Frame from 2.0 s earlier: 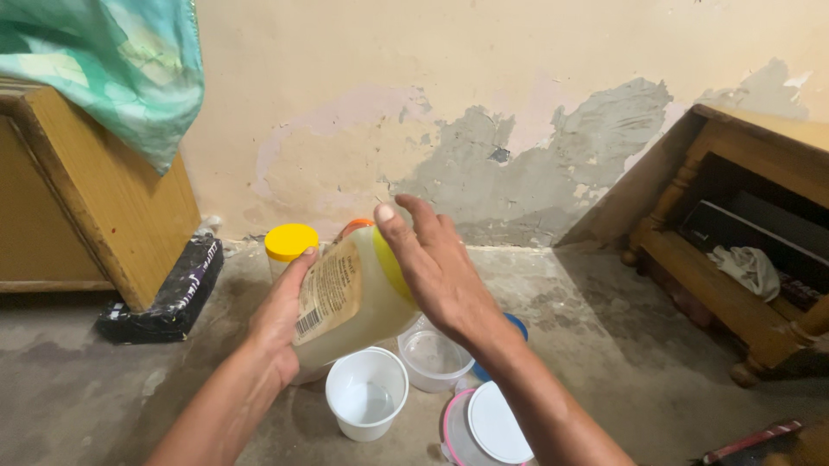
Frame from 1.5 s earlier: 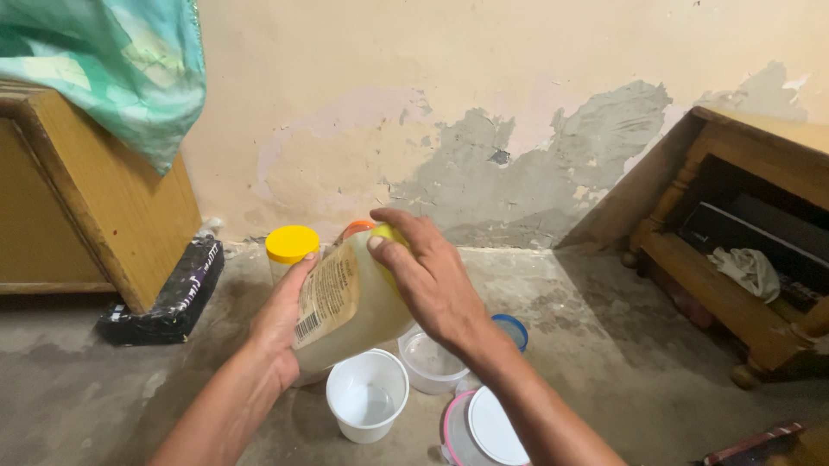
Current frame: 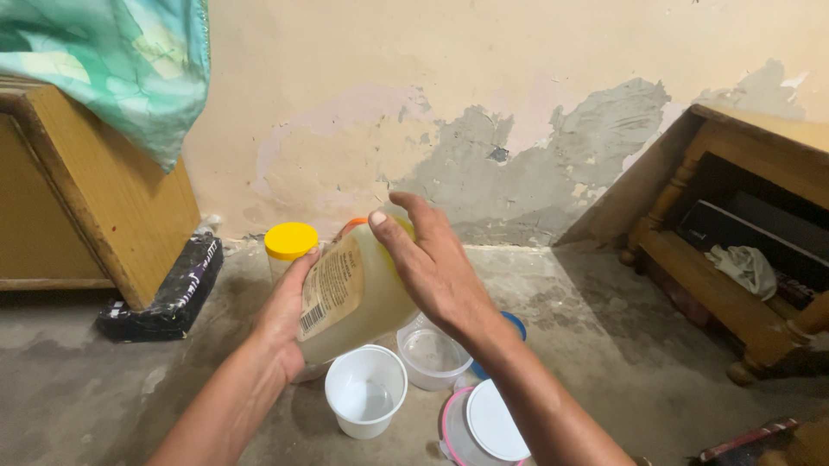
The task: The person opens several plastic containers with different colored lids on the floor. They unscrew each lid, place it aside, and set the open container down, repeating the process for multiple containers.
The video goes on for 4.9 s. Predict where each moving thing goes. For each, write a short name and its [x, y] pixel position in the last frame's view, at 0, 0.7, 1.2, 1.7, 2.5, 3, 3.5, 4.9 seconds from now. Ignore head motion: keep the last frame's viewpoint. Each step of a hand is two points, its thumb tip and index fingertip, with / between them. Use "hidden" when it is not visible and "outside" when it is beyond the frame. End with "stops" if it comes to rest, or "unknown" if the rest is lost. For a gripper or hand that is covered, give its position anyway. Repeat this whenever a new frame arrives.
pale yellow plastic jar with label: [356, 294] [354, 295] [358, 293] [355, 290] [352, 281] [356, 272] [357, 272] [367, 274]
yellow-green screw lid: [404, 239] [393, 242] [400, 237] [393, 231] [393, 230] [396, 218] [390, 225] [401, 238]
left hand: [312, 251]/[351, 257] [311, 255]/[347, 261] [316, 251]/[348, 256] [315, 249]/[353, 259] [316, 243]/[351, 248] [318, 237]/[350, 240] [322, 238]/[355, 240] [340, 236]/[363, 223]
right hand: [376, 214]/[395, 191] [366, 238]/[378, 204] [370, 223]/[389, 202] [357, 228]/[381, 193] [370, 249]/[368, 192] [369, 221]/[394, 184] [384, 257]/[369, 188] [376, 259]/[422, 197]

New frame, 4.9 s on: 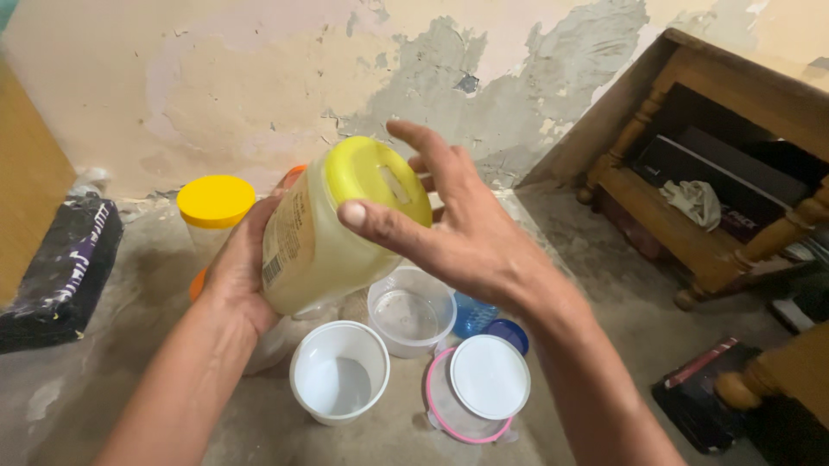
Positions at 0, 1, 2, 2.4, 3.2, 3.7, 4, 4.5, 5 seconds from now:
pale yellow plastic jar with label: [326, 236] [320, 228] [363, 236] [387, 238] [358, 220] [365, 205] [385, 203] [421, 200] [416, 202]
yellow-green screw lid: [378, 186] [416, 169] [428, 185] [442, 192] [408, 178] [411, 167] [431, 170] [459, 172] [449, 180]
left hand: [283, 187]/[313, 166] [261, 202]/[302, 196] [303, 169]/[343, 179] [361, 191]/[379, 194] [377, 225]/[312, 160] [391, 204]/[341, 160] [407, 199]/[362, 155] [445, 207]/[395, 156] [433, 201]/[397, 160]
right hand: [350, 223]/[398, 127] [418, 192]/[413, 119] [426, 189]/[432, 153] [439, 199]/[446, 164] [414, 188]/[407, 150] [413, 179]/[409, 140] [434, 184]/[429, 143] [460, 196]/[462, 151] [451, 195]/[452, 158]

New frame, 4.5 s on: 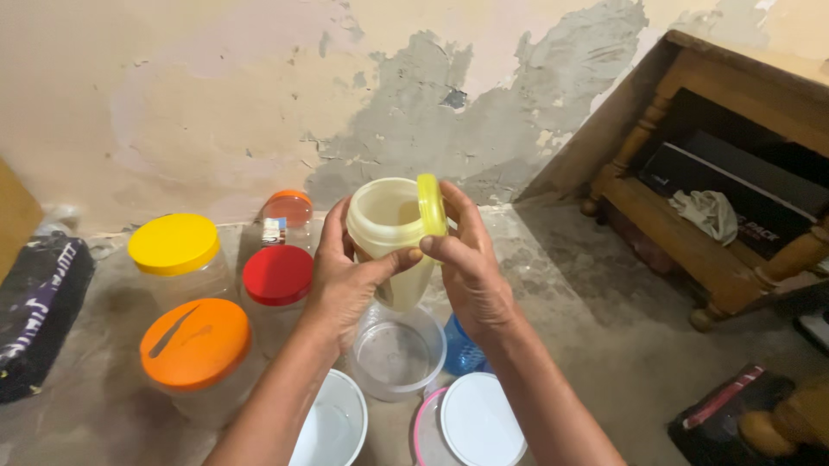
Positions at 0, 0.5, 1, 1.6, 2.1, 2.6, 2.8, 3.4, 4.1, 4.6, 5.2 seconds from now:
pale yellow plastic jar with label: [394, 243] [393, 241] [382, 252] [377, 240] [373, 259] stops
yellow-green screw lid: [431, 214] [424, 218] [410, 230] [404, 221] [399, 255] [410, 256] [425, 254] [404, 287] [441, 301] [432, 310] [432, 310]
left hand: [417, 254]/[364, 195] [408, 243]/[370, 196] [392, 248]/[354, 205] [385, 242]/[348, 196] [380, 274]/[366, 238] [367, 275]/[352, 235] [366, 270]/[341, 228] [367, 300]/[362, 287] [365, 301]/[362, 280] [343, 313]/[337, 283] [327, 320]/[320, 286]
right hand: [430, 246]/[438, 187] [425, 238]/[430, 192] [408, 251]/[424, 205] [398, 247]/[418, 194] [391, 273]/[410, 231] [407, 263]/[414, 238] [429, 251]/[428, 238] [432, 275]/[419, 292] [404, 299]/[416, 282] [392, 323]/[403, 280] [369, 331]/[386, 273]

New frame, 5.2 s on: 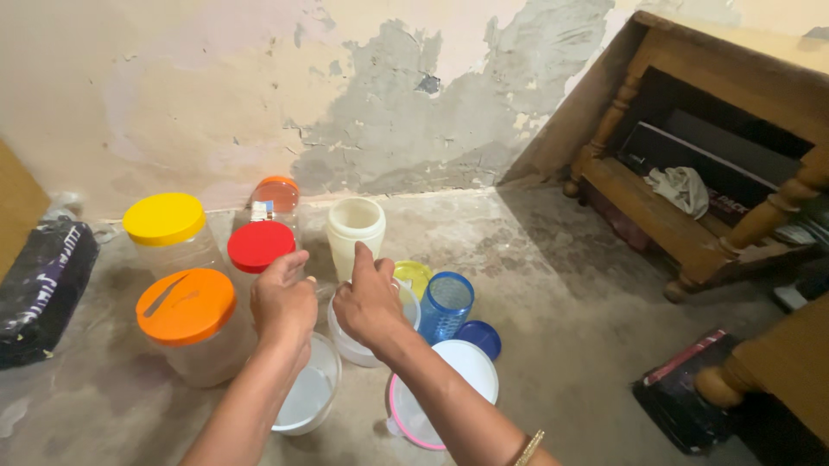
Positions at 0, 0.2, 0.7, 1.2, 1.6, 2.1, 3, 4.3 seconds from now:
left hand: [311, 283]/[304, 253] [311, 283]/[304, 253] [297, 277]/[293, 254] [266, 265]/[264, 242] [240, 261]/[239, 234] [228, 254]/[218, 230] [189, 252]/[173, 226] [203, 265]/[199, 240]
right hand: [347, 290]/[364, 240] [344, 291]/[364, 242] [355, 280]/[378, 236] [363, 265]/[382, 228] [352, 257]/[372, 218] [346, 253]/[366, 208] [235, 268]/[274, 205] [233, 286]/[260, 231]

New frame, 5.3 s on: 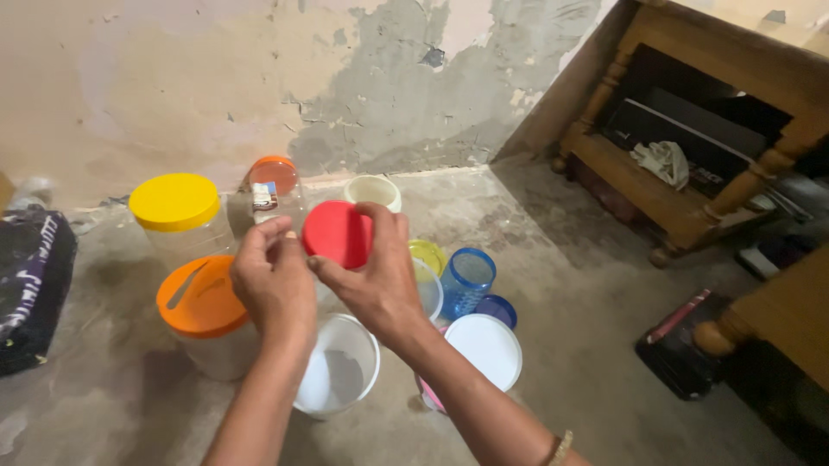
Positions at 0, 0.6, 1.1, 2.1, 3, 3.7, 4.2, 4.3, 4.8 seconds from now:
clear plastic jar: [334, 285] [348, 243] [330, 253] [320, 242] [332, 236] [330, 219] [332, 230] [334, 223] [348, 209]
red screw lid: [338, 234] [431, 244] [418, 259] [404, 240] [420, 235] [418, 222] [420, 229] [435, 223] [430, 243]
left hand: [289, 235]/[288, 222] [304, 218]/[274, 213] [266, 219]/[264, 212] [248, 187]/[277, 197] [246, 178]/[296, 183] [250, 167]/[302, 182] [255, 174]/[301, 186] [245, 176]/[299, 188] [243, 186]/[296, 192]
right hand: [314, 263]/[362, 207] [438, 228]/[419, 228] [433, 219]/[404, 259] [401, 202]/[396, 222] [412, 201]/[411, 206] [395, 286]/[417, 171] [397, 275]/[416, 191] [408, 265]/[430, 177] [413, 265]/[429, 170]

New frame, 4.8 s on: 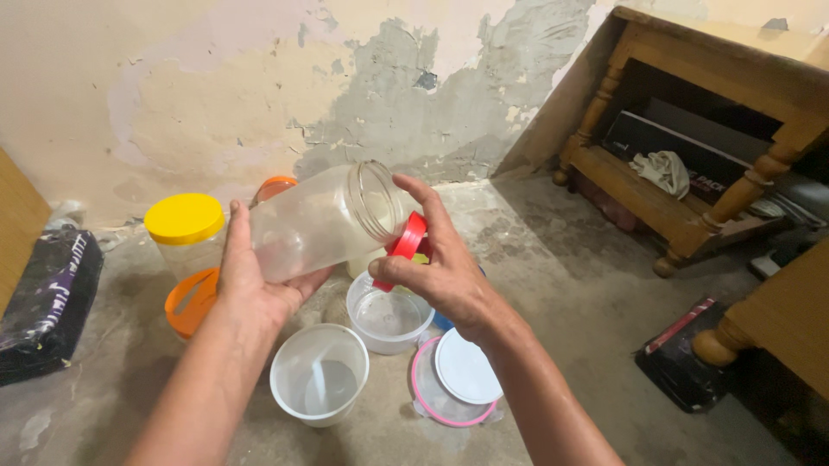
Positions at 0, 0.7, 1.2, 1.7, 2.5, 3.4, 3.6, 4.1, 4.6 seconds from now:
clear plastic jar: [325, 223] [339, 213] [359, 209] [343, 214] [325, 223] [307, 235] [311, 258] [309, 300] [312, 304]
red screw lid: [402, 251] [396, 242] [401, 235] [372, 243] [351, 247] [343, 247] [338, 252] [351, 270] [402, 263]
left hand: [229, 204]/[283, 209] [266, 223]/[305, 220] [313, 206]/[320, 209] [296, 200]/[298, 208] [328, 276]/[280, 197] [335, 268]/[260, 177] [332, 270]/[286, 193] [323, 281]/[303, 236] [302, 268]/[291, 237]
right hand: [377, 272]/[398, 182] [353, 261]/[379, 214] [356, 246]/[401, 235] [325, 265]/[375, 238] [306, 262]/[356, 245] [306, 255]/[338, 202] [304, 257]/[334, 206] [321, 269]/[366, 237] [379, 259]/[415, 260]

